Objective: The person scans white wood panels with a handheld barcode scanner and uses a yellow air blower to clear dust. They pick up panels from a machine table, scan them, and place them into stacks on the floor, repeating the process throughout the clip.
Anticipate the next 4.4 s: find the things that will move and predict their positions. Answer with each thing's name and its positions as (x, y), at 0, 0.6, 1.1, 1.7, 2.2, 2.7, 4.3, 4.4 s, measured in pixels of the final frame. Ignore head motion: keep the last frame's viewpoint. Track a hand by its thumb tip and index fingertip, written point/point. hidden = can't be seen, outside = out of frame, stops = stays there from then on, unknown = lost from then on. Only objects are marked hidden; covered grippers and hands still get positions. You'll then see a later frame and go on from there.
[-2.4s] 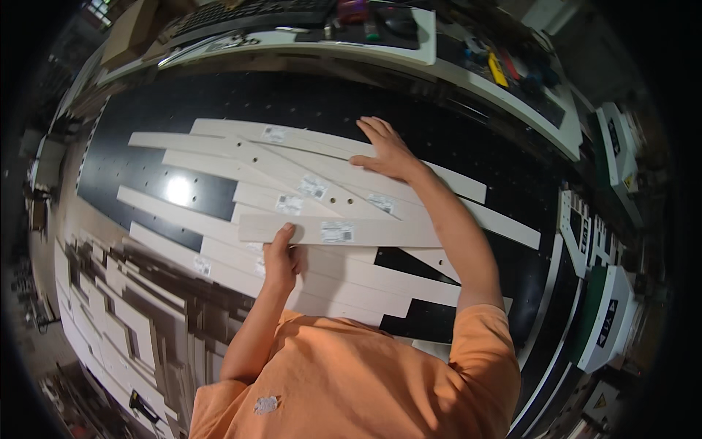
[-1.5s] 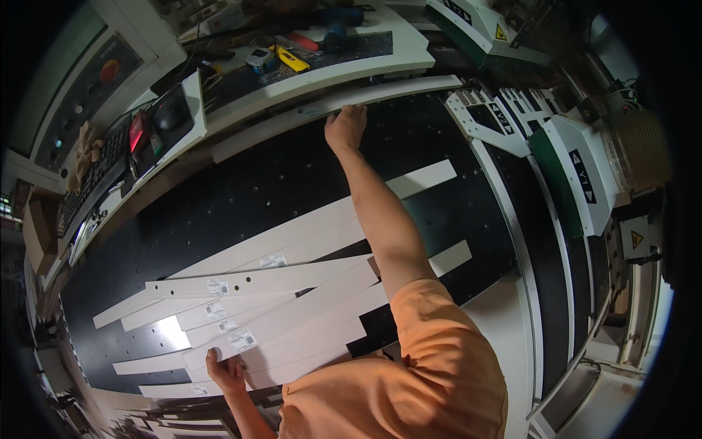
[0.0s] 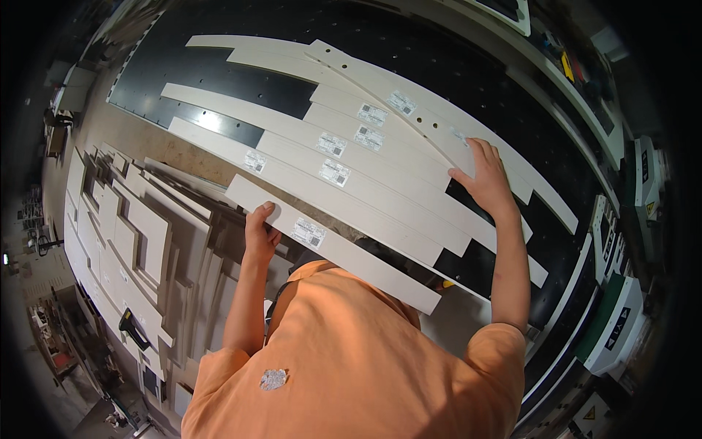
short white panel: (329, 244) (315, 245) (294, 276) (257, 396) outside outside outside outside
white panel with drilled holes: (422, 121) (397, 132) (285, 227) (213, 411) outside outside outside outside
left hand: (267, 202)/(273, 212) (258, 205)/(266, 215) (233, 256)/(245, 260) (229, 418)/(234, 403) outside outside outside outside
right hand: (457, 170)/(471, 139) (449, 178)/(467, 161) (382, 238)/(386, 215) (276, 357)/(247, 352) (265, 421)/(249, 426) outside outside outside

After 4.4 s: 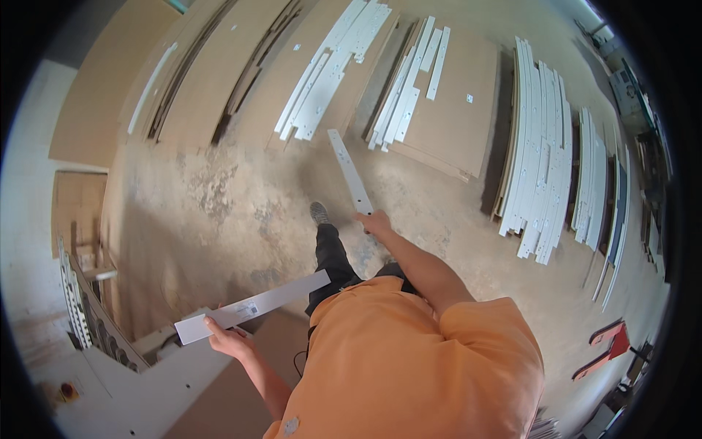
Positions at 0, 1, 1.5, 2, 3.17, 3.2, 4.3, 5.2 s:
short white panel: (258, 305) (352, 175) (497, 386) outside outside outside outside outside
white panel with drilled holes: (358, 189) (430, 108) hidden hidden hidden hidden hidden hidden
left hand: (201, 317)/(221, 313) (318, 128)/(326, 136) (547, 355)/(530, 360) (520, 433)/(509, 431) outside outside outside outside
right hand: (355, 216)/(365, 228) (406, 240)/(409, 243) (430, 402)/(449, 408) (459, 437)/outside outside outside outside outside

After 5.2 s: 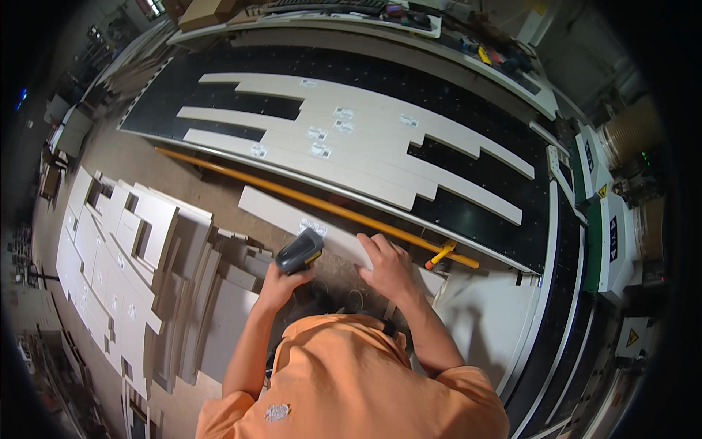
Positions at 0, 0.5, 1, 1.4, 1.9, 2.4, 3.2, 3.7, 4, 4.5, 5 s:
short white panel: (338, 239) (304, 181) (307, 152) stops
black barcode scanner: (298, 252) (285, 181) (284, 177) (291, 158) (257, 179) (256, 176) (255, 179) (302, 189) (303, 182) (306, 180) (307, 169)
left hand: (308, 274)/(310, 257) (295, 185)/(296, 188) (295, 182)/(293, 182) (299, 158)/(298, 171) (257, 202)/(252, 202) (259, 199)/(251, 198) (261, 199)/(258, 203) (305, 207)/(295, 212) (306, 202)/(295, 208) (310, 199)/(299, 204) (318, 178)/(317, 183)
right hand: (362, 266)/(361, 237) (331, 214)/(331, 187) (362, 140)/(368, 121) (388, 105)/(396, 93) unknown

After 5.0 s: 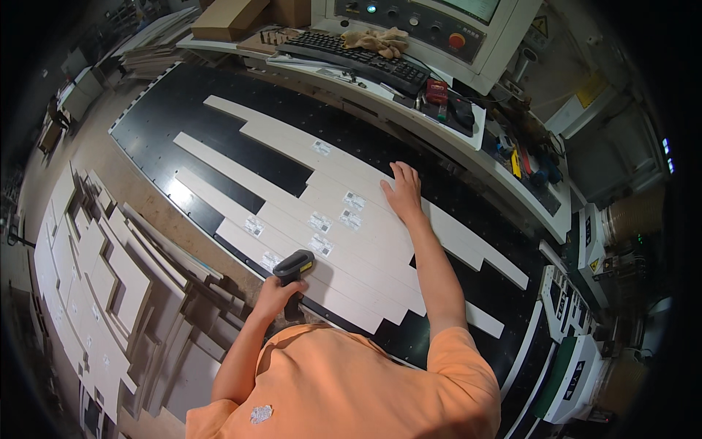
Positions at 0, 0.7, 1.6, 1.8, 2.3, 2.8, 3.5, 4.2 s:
black barcode scanner: (293, 272) (306, 253) (126, 345) (120, 376) (129, 368) (118, 391) (200, 341) (234, 321)
short narrow white panel: (99, 340) (99, 340) (99, 340) (99, 340) (102, 321) (138, 314) (235, 308) (305, 286)
left hand: (302, 284)/(301, 285) (315, 266)/(309, 272) (136, 346)/(137, 344) (123, 373)/(129, 374) (131, 367)/(137, 365) (122, 382)/(125, 384) (203, 364)/(199, 357) (236, 342)/(230, 337)
right hand: (385, 179)/(393, 162) (394, 181)/(401, 168) (207, 274)/(197, 250) (144, 327)/(127, 308) (131, 346)/(118, 326) (168, 329)/(162, 307) (284, 339)/(280, 313) (333, 318)/(344, 297)

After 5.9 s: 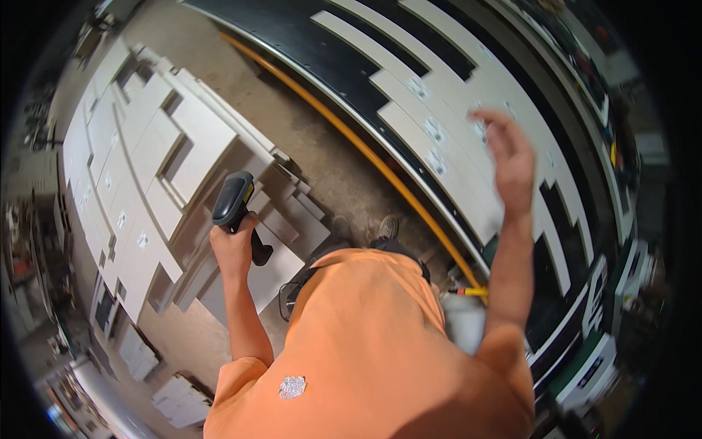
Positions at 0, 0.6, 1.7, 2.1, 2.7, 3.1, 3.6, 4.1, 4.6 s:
black barcode scanner: (237, 209) (293, 167) (487, 98) (512, 104) (530, 107) (531, 110) (533, 117) (528, 110) (529, 109)
yellow air blower gun: (472, 292) (472, 292) (454, 288) (499, 346) (464, 260) (505, 281) (496, 278) (478, 335) (536, 329)
left hand: (250, 215)/(247, 214) (306, 183)/(303, 176) (491, 110)/(480, 112) (516, 112)/(506, 115) (536, 113)/(523, 114) (535, 116)/(523, 113) (537, 122)/(525, 119) (534, 114)/(523, 113) (533, 112)/(522, 113)

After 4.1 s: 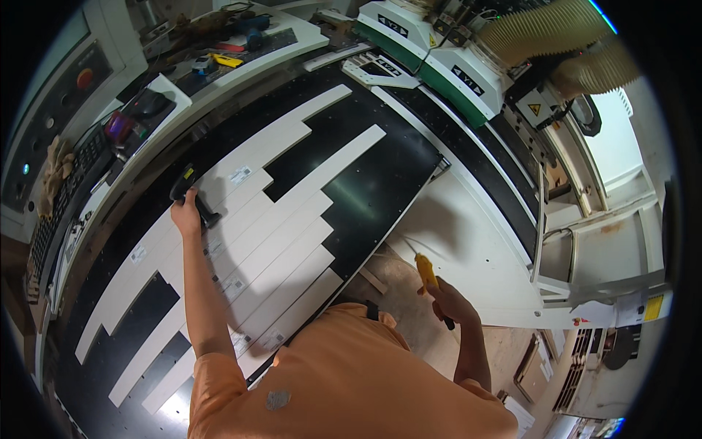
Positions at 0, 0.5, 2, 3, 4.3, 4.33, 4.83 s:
long white panel: hidden (261, 94) (228, 162) (259, 280) (256, 275) (255, 274) (276, 332)
black barcode scanner: (188, 191) (186, 189) (214, 264) (219, 319) (219, 309) (218, 309) (250, 369)
yellow air blower gun: (427, 273) (423, 210) hidden hidden hidden hidden hidden
extra-long white panel: (170, 222) (170, 222) (170, 222) (191, 150) (214, 119) (216, 119) hidden
left hand: (192, 187)/(192, 194) (190, 188)/(192, 195) (226, 261)/(220, 254) (225, 315)/(225, 312) (228, 304)/(234, 301) (226, 305)/(233, 302) (263, 375)/(261, 357)
right hand: (428, 283)/(423, 290) (422, 219)/(416, 224) (242, 170)/(222, 167) (205, 149)/(203, 137) (231, 115)/(241, 105) (231, 115)/(240, 104) (306, 204)/(274, 189)

